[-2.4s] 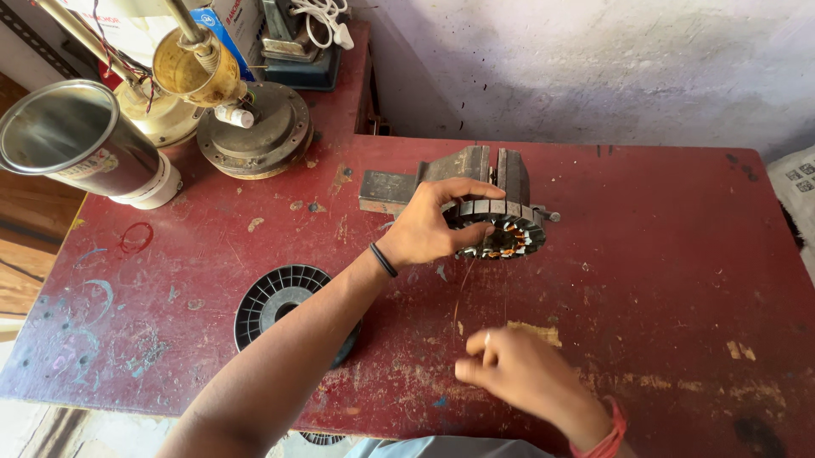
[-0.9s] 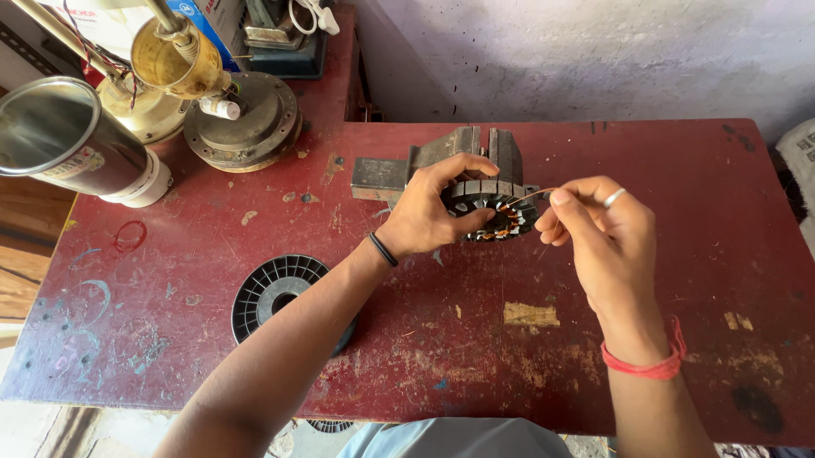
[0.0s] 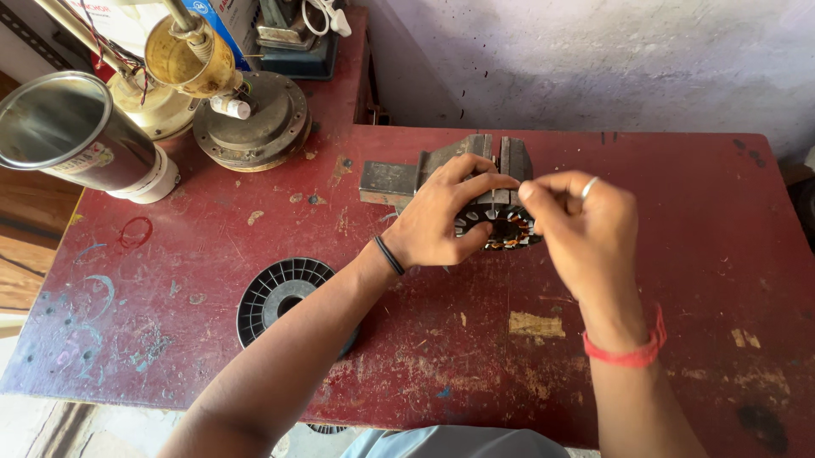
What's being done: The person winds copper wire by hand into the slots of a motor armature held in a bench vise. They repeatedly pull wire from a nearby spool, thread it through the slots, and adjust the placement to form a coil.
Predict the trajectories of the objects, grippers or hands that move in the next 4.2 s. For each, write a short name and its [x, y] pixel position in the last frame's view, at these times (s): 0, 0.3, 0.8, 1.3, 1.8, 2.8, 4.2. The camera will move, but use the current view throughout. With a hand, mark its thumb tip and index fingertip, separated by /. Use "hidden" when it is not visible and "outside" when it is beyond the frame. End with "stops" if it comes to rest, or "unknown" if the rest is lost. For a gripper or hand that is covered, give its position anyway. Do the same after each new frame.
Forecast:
strand of copper wire: [507, 190] [492, 212] [498, 205] [488, 209] [485, 236] [464, 296] [487, 209]
left hand: [481, 235]/[512, 182] [465, 225]/[497, 177] [461, 234]/[512, 171] [459, 227]/[491, 186] [464, 223]/[486, 191] [493, 223]/[490, 198] [469, 190]/[447, 200]
right hand: [528, 189]/[528, 191] [499, 229]/[499, 226] [515, 212]/[513, 208] [491, 223]/[489, 219] [482, 248]/[483, 249] [448, 356]/[450, 354] [499, 217]/[514, 182]

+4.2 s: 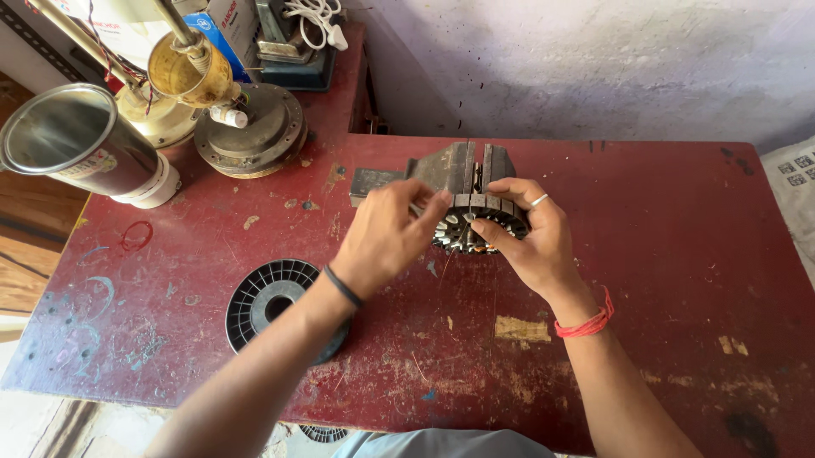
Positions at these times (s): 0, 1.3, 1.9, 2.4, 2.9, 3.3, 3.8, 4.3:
strand of copper wire: [463, 216] [480, 302] [472, 209] [474, 209] [469, 230] [462, 248] [451, 270] [449, 280]
left hand: [444, 197]/[426, 207] [462, 412]/[481, 417] [467, 220]/[477, 238] [470, 217]/[477, 246] [466, 233]/[472, 263] [453, 257]/[459, 287] [436, 291]/[440, 322] [435, 321]/[448, 326]
right hand: [474, 224]/[489, 191] [473, 253]/[473, 239] [486, 231]/[500, 215] [492, 219]/[502, 184] [482, 227]/[483, 194] [480, 229]/[485, 204] [481, 238]/[489, 208] [485, 242]/[493, 206]

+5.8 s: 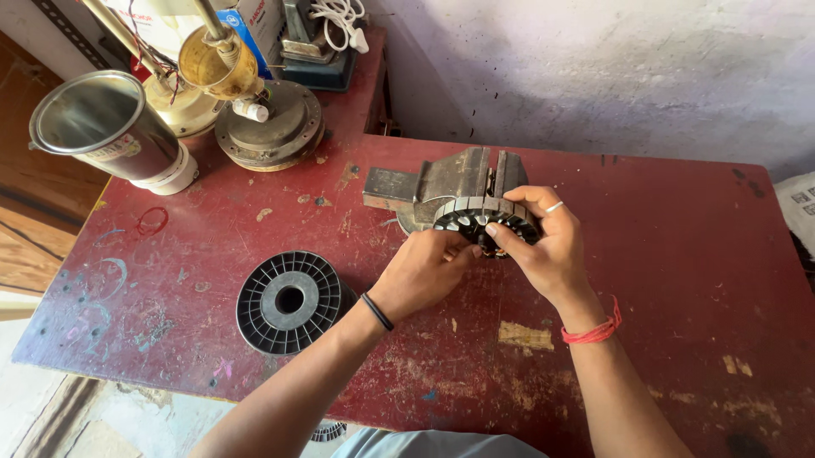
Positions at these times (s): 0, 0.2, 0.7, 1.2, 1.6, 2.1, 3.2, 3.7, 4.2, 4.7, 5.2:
strand of copper wire: [480, 242] [483, 241] [472, 282] [478, 293] [485, 220] [485, 214] [478, 251] [475, 264] [466, 275] [471, 282] [477, 257]
left hand: [478, 246]/[471, 252] [476, 247]/[475, 263] [444, 353]/[453, 368] [464, 375]/[461, 382] [480, 227]/[489, 259] [478, 216]/[486, 251] [477, 262]/[477, 296] [473, 282]/[468, 318] [462, 305]/[454, 331] [464, 339]/[450, 362] [472, 287]/[450, 271]
right hand: [492, 227]/[507, 198] [491, 226]/[507, 199] [490, 231]/[508, 195] [478, 257]/[478, 246] [499, 243]/[502, 231] [498, 233]/[513, 194] [488, 240]/[489, 208] [488, 245]/[497, 207] [495, 243]/[501, 209] stops

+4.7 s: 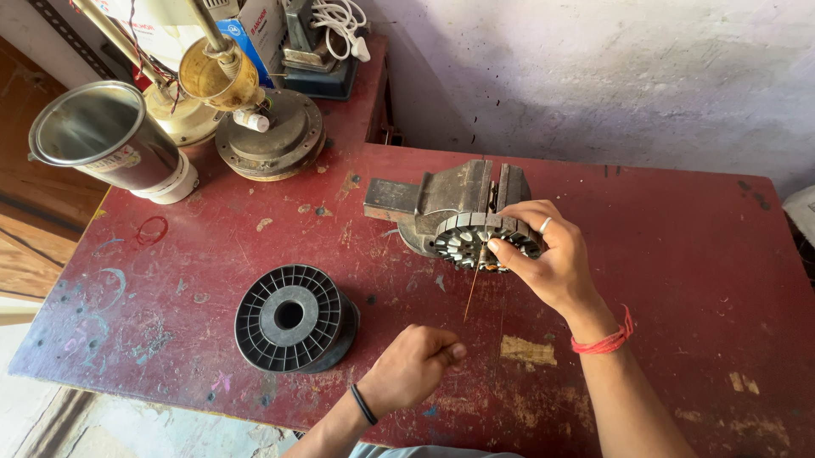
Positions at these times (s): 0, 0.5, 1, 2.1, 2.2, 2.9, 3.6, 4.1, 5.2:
strand of copper wire: [471, 290] [478, 265] [475, 255] [468, 292] [470, 297] [486, 238] [489, 227] [480, 260] [471, 285]
left hand: [464, 347]/[450, 370] [473, 296]/[450, 278] [461, 253]/[471, 252] [430, 367]/[451, 366] [434, 381]/[458, 381] [481, 243]/[486, 270] [487, 236]/[493, 267] [478, 270]/[479, 302] [466, 322]/[463, 346]
right hand: [494, 244]/[500, 219] [495, 246]/[500, 215] [492, 240]/[498, 216] [495, 255]/[502, 228] [486, 260]/[484, 240] [506, 241]/[513, 235] [503, 236]/[516, 197] [494, 244]/[505, 213] [495, 245]/[502, 219]

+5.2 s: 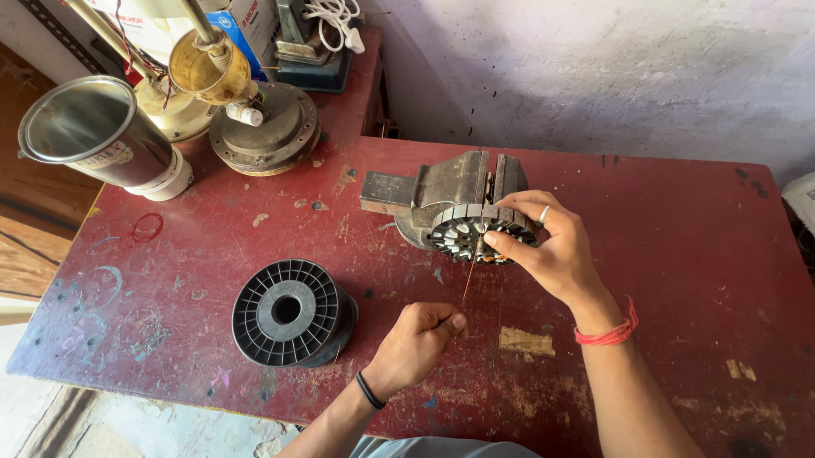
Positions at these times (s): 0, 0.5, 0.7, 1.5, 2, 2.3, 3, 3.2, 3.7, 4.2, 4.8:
strand of copper wire: [469, 280] [467, 284] [468, 285] [477, 267] [487, 295] [493, 300] [484, 222] [484, 217] [483, 228] [478, 250] [469, 272]
left hand: [464, 316]/[461, 341] [463, 335]/[454, 356] [463, 343]/[450, 363] [467, 291]/[478, 292] [456, 375]/[483, 375] [478, 372]/[495, 376] [481, 230]/[487, 263] [479, 223]/[485, 257] [481, 234]/[488, 265] [475, 258]/[481, 287] [468, 293]/[469, 317]
right hand: [492, 239]/[498, 212] [496, 243]/[498, 210] [491, 235]/[498, 209] [489, 234]/[499, 210] [495, 254]/[497, 217] [484, 261]/[485, 249] [502, 242]/[518, 225] [498, 237]/[512, 202] [495, 235]/[504, 200] [492, 239]/[493, 205] [489, 244]/[493, 206]

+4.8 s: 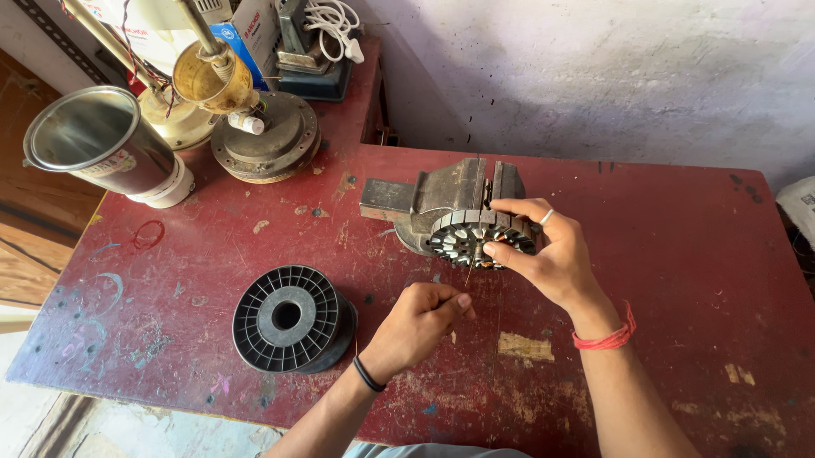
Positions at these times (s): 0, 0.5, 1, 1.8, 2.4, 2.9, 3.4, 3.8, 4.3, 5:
black spool of copper wire: [290, 318] [290, 318] [290, 318] [290, 318] [290, 318] [290, 318] [316, 307] [325, 297] [296, 240] [230, 266]
strand of copper wire: [469, 276] [476, 270] [467, 283] [473, 287] [457, 291] [342, 268] [349, 313] [367, 309] [390, 304] [417, 318]
left hand: [467, 297]/[469, 321] [476, 283]/[477, 308] [465, 306]/[468, 324] [470, 345]/[469, 357] [315, 208]/[321, 203] [311, 134]/[314, 145] [350, 303]/[324, 242] [337, 337]/[317, 226] [228, 232]/[259, 209] [170, 261]/[183, 214]
right hand: [488, 248]/[492, 211] [489, 247]/[493, 221] [490, 248]/[491, 226] [482, 241]/[489, 223] [526, 271]/[528, 260] [351, 345]/[353, 348] [345, 331]/[352, 326] [361, 344]/[365, 284] [413, 321]/[403, 322] [519, 343]/[513, 357]

